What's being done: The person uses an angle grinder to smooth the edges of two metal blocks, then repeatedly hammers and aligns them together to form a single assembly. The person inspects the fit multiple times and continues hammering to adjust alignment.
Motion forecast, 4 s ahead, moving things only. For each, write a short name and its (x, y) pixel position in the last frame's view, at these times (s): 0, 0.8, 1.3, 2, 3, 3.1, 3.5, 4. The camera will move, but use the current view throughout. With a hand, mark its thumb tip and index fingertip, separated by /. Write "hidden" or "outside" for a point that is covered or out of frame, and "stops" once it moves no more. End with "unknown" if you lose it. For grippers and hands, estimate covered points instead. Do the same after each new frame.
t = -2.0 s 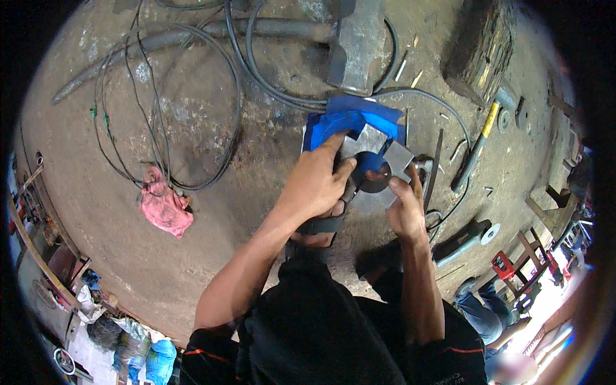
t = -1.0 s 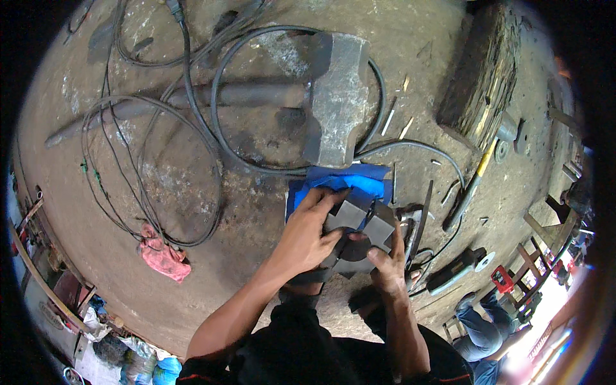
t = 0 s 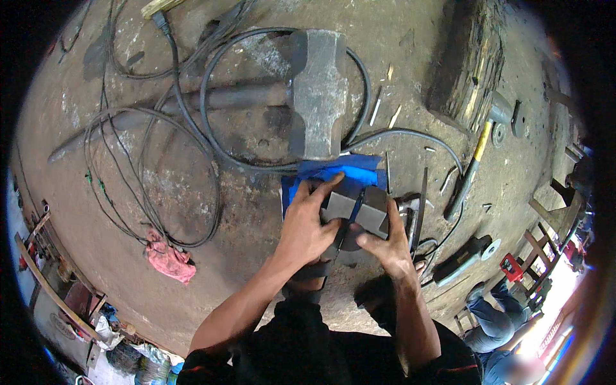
two-piece steel block with round bore: (354, 221) (333, 271) (349, 298) (351, 301) (348, 301) (349, 301) (345, 299) (348, 310)
left hand: (332, 221)/(334, 180) (328, 268)/(323, 223) (338, 305)/(337, 248) (302, 275)/(334, 248) (325, 289)/(337, 244) (326, 289)/(337, 244) (318, 284)/(332, 244) (330, 301)/(336, 253)
right hand: (356, 239)/(373, 197) (359, 263)/(352, 216) (379, 298)/(366, 236) (407, 294)/(365, 263) (391, 293)/(361, 253) (389, 292)/(361, 251) (382, 289)/(359, 256) (389, 301)/(368, 254)

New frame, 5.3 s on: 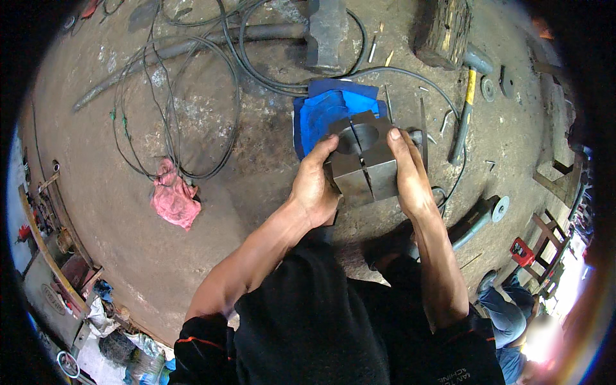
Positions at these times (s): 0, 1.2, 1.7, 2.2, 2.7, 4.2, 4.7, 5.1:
two-piece steel block with round bore: (363, 159) (338, 150) (323, 144) (345, 143) (366, 144) (374, 144) stops
rubber mallet with yellow handle: (472, 85) (472, 85) (472, 85) (472, 85) (472, 85) (472, 85) (483, 88) (516, 137)
short steel pin: (365, 119) (365, 119) (365, 119) (365, 119) (365, 119) (471, 108) (453, 109) (453, 109)
left hand: (329, 132)/(353, 136) (348, 172)/(319, 109) (337, 167)/(301, 120) (323, 161)/(306, 115) (373, 144)/(349, 106) (393, 131)/(372, 105) (371, 123)/(358, 99) (374, 118)/(363, 99)
right hand: (395, 128)/(387, 129) (368, 144)/(340, 153) (352, 145)/(323, 165) (327, 190)/(326, 133) (373, 174)/(375, 146) (462, 115)/(467, 115) (472, 97)/(478, 99) (496, 152)/(503, 145)

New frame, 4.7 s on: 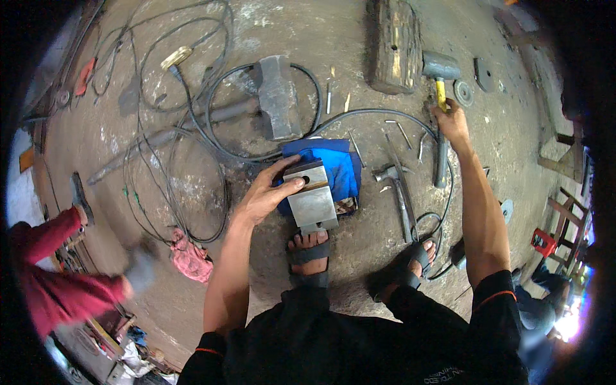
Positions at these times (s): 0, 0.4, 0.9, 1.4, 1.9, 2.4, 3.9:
two-piece steel block with round bore: (311, 197) (313, 196) (315, 196) (315, 197) (305, 193) (306, 192) (297, 199)
rubber mallet with yellow handle: (441, 92) (465, 145) (364, 181) (396, 186) (373, 168) (341, 170) (434, 148)
left hand: (302, 182)/(297, 158) (304, 177)/(300, 157) (304, 175)/(300, 156) (303, 176)/(297, 155) (294, 171)/(288, 154) (294, 171)/(291, 158) (282, 191)/(286, 172)
right hand: (431, 106)/(442, 105) (447, 169)/(456, 157) (368, 212)/(374, 194) (364, 216)/(370, 198) (352, 194)/(358, 179) (344, 195)/(351, 187) (415, 162)/(428, 147)

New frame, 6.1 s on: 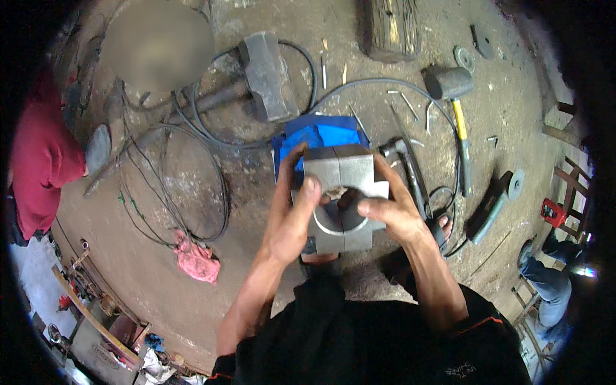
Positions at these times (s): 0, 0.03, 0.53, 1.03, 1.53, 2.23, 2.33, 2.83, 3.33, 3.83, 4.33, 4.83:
two-piece steel block with round bore: (340, 199) (340, 195) (333, 204) (339, 185) (308, 194) (284, 203) (283, 197) (291, 181) (310, 187) (312, 182) (310, 181) (311, 176)
left hand: (313, 176)/(302, 145) (314, 179)/(300, 141) (306, 185)/(291, 147) (336, 178)/(305, 154) (252, 179)/(295, 160) (216, 179)/(295, 143) (217, 175)/(284, 135) (215, 186)/(264, 154) (273, 177)/(267, 175) (290, 199)/(281, 163) (282, 197)/(277, 162) (302, 200)/(278, 158)
right hand: (357, 203)/(357, 150) (358, 206)/(359, 148) (335, 210)/(350, 148) (343, 199)/(351, 154) (308, 252)/(302, 189) (307, 267)/(299, 227) (300, 266)/(311, 200) (310, 224)/(340, 156) (334, 185)/(331, 150) (356, 201)/(331, 145) (352, 202)/(327, 150) (347, 183)/(330, 142)

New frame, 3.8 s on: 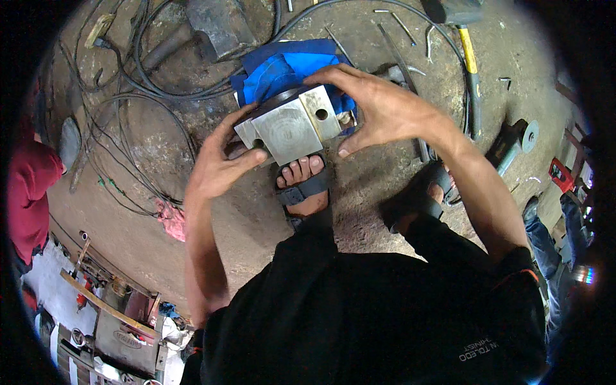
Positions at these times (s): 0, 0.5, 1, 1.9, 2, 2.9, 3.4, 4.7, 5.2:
two-piece steel block with round bore: (289, 125) (287, 125) (289, 118) (290, 127) (290, 125) (295, 128) (298, 124) (297, 120) (297, 114)
rubber mallet with yellow handle: (467, 48) (467, 48) (467, 48) (467, 48) (467, 48) (411, 138) (412, 128) (335, 149) (349, 179)
left hand: (264, 148)/(251, 108) (254, 148)/(247, 108) (281, 147)/(247, 102) (277, 147)/(252, 106) (279, 136)/(261, 108) (291, 129)/(270, 114) (289, 119)/(271, 110) (268, 138)/(257, 111) (266, 132)/(256, 107)
right hand: (346, 144)/(308, 79) (340, 145)/(304, 86) (333, 122)/(307, 75) (408, 86)/(414, 63) (437, 83)/(445, 73) (429, 176)/(427, 148) (409, 155)/(401, 114) (391, 166)/(371, 139) (380, 171)/(363, 148)

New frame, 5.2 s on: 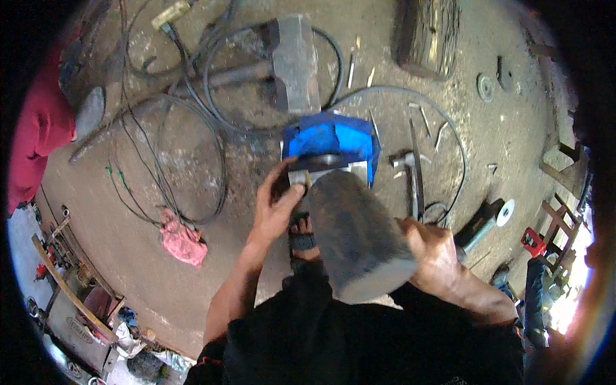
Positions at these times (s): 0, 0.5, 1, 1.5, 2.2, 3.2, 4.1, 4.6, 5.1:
two-piece steel block with round bore: (327, 175) (326, 187) (322, 195) (325, 191) (340, 184) (331, 186) (325, 180) (334, 188) (340, 198)
rubber mallet with yellow handle: (371, 239) (476, 157) stops
left hand: (300, 184)/(293, 158) (306, 213)/(292, 160) (309, 216)/(292, 172) (307, 212)/(293, 166) (292, 201)/(301, 171) (302, 197)/(295, 170) (300, 200)/(289, 156) (316, 219)/(295, 168) (319, 229)/(328, 182)
right hand: (391, 236)/(384, 218) (475, 166)/(481, 158) (367, 216)/(362, 164) (358, 203)/(350, 157) (370, 175)/(361, 158) (359, 194)/(355, 169) (359, 207)/(360, 147) (362, 215)/(359, 161) (379, 209)/(363, 174)

